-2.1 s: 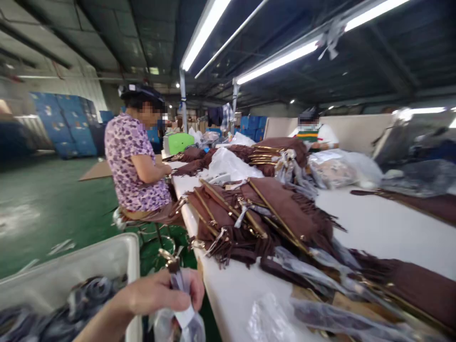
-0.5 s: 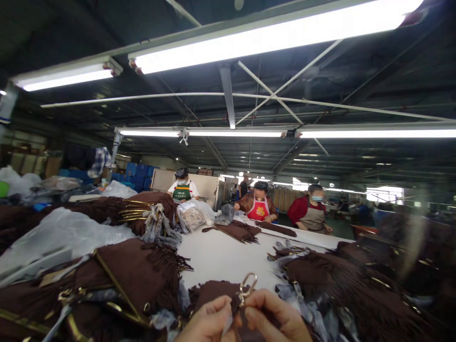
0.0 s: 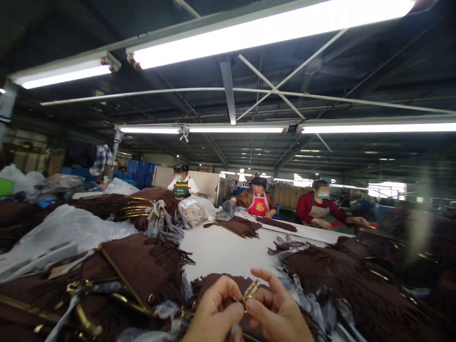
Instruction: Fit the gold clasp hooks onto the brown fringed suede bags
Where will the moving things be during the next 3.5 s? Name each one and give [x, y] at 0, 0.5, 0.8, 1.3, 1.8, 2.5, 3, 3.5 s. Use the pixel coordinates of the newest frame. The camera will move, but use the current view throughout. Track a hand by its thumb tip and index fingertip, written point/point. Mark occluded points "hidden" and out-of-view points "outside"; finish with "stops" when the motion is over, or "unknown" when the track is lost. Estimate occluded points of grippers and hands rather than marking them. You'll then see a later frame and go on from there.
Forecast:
brown fringed suede bag: [217, 290] [217, 290] [248, 308] [265, 320] [258, 311] [241, 312] [240, 310] [242, 315]
plastic-wrapped strap with gold clasp hooks: [244, 309] outside outside hidden hidden hidden hidden hidden
left hand: [248, 304]/[238, 301] [257, 288]/[257, 302] [240, 339]/[243, 306] [235, 275]/[233, 287] [224, 267]/[221, 280] outside [270, 340]/[280, 341] [271, 318]/[283, 312]
right hand: [246, 298]/[251, 275] [268, 305]/[258, 297] [268, 324]/outside outside [242, 333]/outside [293, 332]/outside [296, 336]/outside [300, 336]/outside

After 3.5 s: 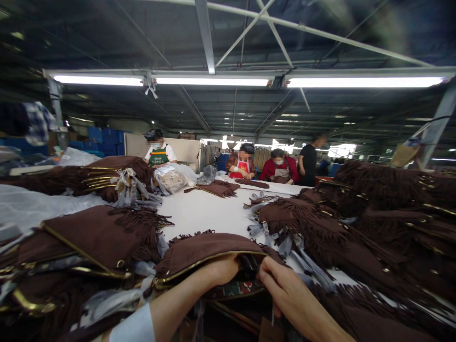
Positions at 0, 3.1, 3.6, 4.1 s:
left hand: [239, 260]/[250, 253] [239, 266]/[248, 269] unknown
right hand: [261, 270]/[263, 284] [277, 284]/[255, 264] unknown

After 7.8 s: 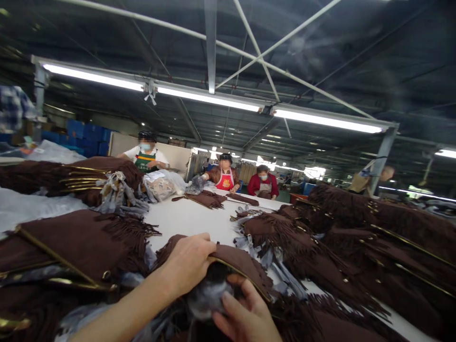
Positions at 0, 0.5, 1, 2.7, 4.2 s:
brown fringed suede bag: [221, 261] [210, 274] [202, 278] [212, 283] [216, 269]
left hand: [209, 254]/[208, 264] [183, 291]/[205, 274] [240, 298]/[254, 282] [137, 326]/[148, 318] [162, 291]/[186, 257]
right hand: [219, 278]/[218, 272] [246, 301]/[237, 304] [271, 304]/[263, 293] outside [272, 282]/[281, 306]

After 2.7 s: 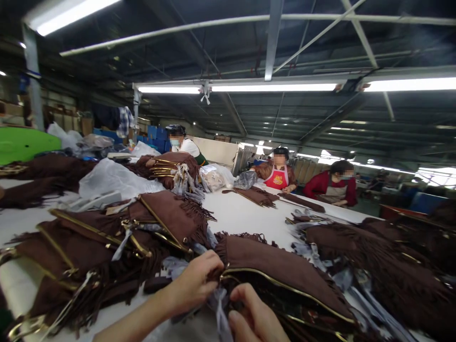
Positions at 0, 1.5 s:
brown fringed suede bag: [281, 276] [284, 264]
left hand: [214, 284]/[222, 282] [231, 265]/[251, 243]
right hand: [229, 314]/[229, 306] [370, 306]/[386, 341]

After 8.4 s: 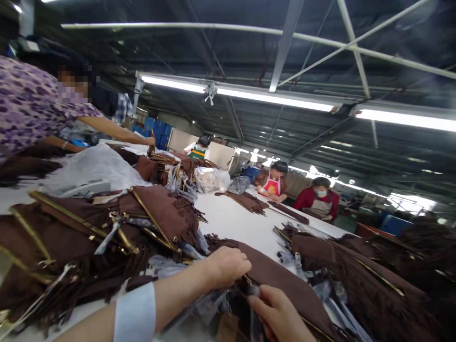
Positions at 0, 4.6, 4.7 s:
brown fringed suede bag: [274, 280] [296, 276] [296, 276]
left hand: [239, 275]/[242, 274] [294, 277]/[297, 272] [295, 281]/[299, 270]
right hand: [245, 298]/[254, 310] [302, 269]/[296, 257] [304, 270]/[299, 245]

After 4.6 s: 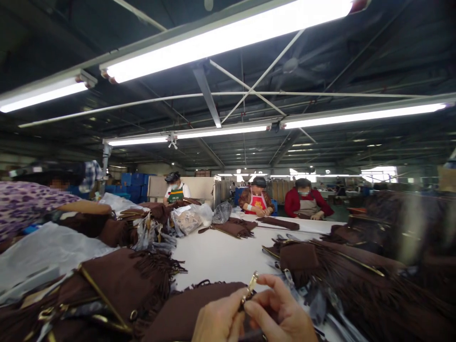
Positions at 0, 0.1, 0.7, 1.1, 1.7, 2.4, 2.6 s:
brown fringed suede bag: [199, 314] [199, 314] [199, 314] [199, 314] [199, 314] [211, 316] [216, 312]
plastic-wrapped strap with gold clasp hooks: [248, 299] [250, 299] [244, 318] [245, 320] outside outside outside
left hand: [247, 312]/[256, 303] [249, 318]/[257, 300] [242, 323]/outside [243, 323]/[246, 341] [238, 329]/outside outside/[237, 316] [219, 308]/[218, 319]
right hand: [247, 299]/[249, 285] [249, 298]/[251, 269] [251, 315]/[257, 322] [252, 315]/[254, 317] [250, 341]/[246, 341] [267, 305]/[266, 321] [253, 334]/outside

